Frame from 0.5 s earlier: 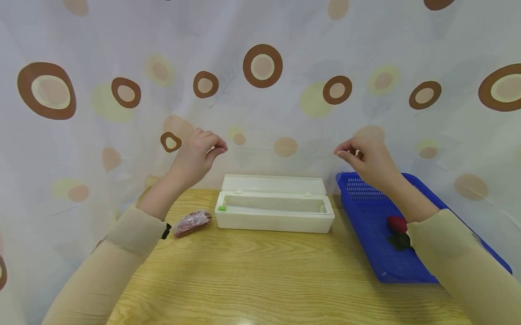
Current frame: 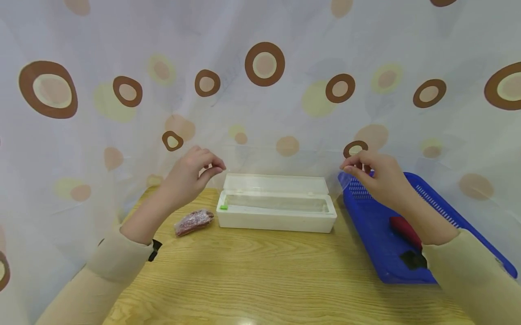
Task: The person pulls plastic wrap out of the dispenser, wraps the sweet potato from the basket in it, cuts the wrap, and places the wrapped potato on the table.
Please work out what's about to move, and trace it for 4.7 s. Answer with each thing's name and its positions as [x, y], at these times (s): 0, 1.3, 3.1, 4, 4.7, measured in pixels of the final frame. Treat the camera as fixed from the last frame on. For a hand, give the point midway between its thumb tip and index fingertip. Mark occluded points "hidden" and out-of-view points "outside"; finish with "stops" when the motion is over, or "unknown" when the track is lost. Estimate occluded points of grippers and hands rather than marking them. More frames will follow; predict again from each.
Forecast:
clear plastic wrap sheet: [280, 188] [276, 222] [274, 251] [273, 256] [275, 260]
left hand: [233, 171] [219, 232] [221, 285] [224, 291] [224, 291]
right hand: [350, 169] [353, 236] [332, 299] [330, 303] [348, 280]

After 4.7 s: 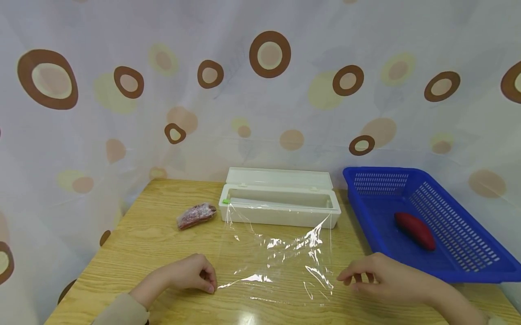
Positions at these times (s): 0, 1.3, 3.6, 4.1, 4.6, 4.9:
dark red sweet potato: [415, 230] [415, 230] hidden [403, 217] [404, 204] [404, 197]
right hand: [351, 278] [402, 189] unknown

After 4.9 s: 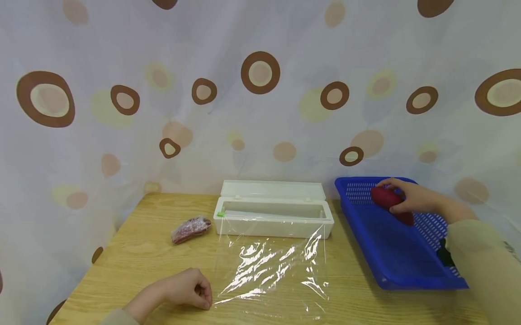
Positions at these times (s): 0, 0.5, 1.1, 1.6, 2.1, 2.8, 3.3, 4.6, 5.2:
dark red sweet potato: [392, 204] [390, 191] [382, 179] [369, 178] [348, 182] [307, 211] [288, 231] [271, 272] [271, 272]
right hand: [386, 197] [386, 184] [379, 173] [366, 173] [350, 179] [312, 208] [293, 229] [276, 269] [276, 268]

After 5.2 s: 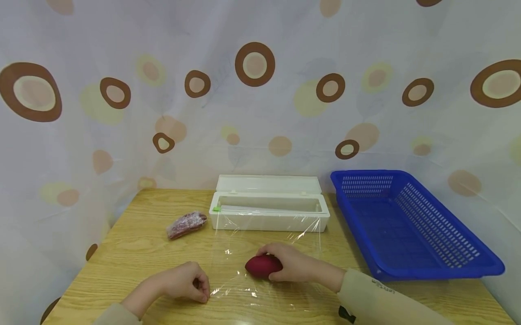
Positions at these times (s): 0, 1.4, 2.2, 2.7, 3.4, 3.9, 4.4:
clear plastic wrap sheet: [268, 262] [267, 259] [266, 258] [267, 254] [267, 248] stops
left hand: [218, 294] [219, 293] [219, 294] [218, 287] [220, 266] [223, 253] [224, 252]
right hand: [272, 262] [323, 295] [326, 297] [326, 280] [327, 264] stops

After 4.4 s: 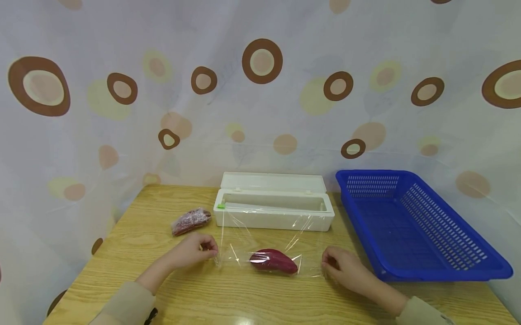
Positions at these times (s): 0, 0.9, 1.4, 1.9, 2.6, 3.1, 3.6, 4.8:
left hand: [228, 249] [229, 254] [226, 250] [227, 249] [227, 249] [227, 241] [257, 247] [270, 250]
right hand: [329, 261] [327, 264] [329, 256] [307, 260] [287, 258] [287, 255] stops

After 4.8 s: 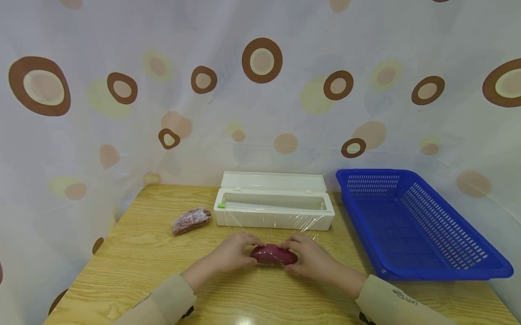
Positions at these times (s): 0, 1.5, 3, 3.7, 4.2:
dark red sweet potato: [274, 255] [273, 244] [272, 235] [274, 233] [273, 231]
clear plastic wrap sheet: [273, 238] [273, 232] [273, 226] stops
left hand: [270, 250] [271, 239] [267, 228] [275, 228] [274, 226]
right hand: [290, 254] [288, 242] [290, 233] [290, 230] [290, 228]

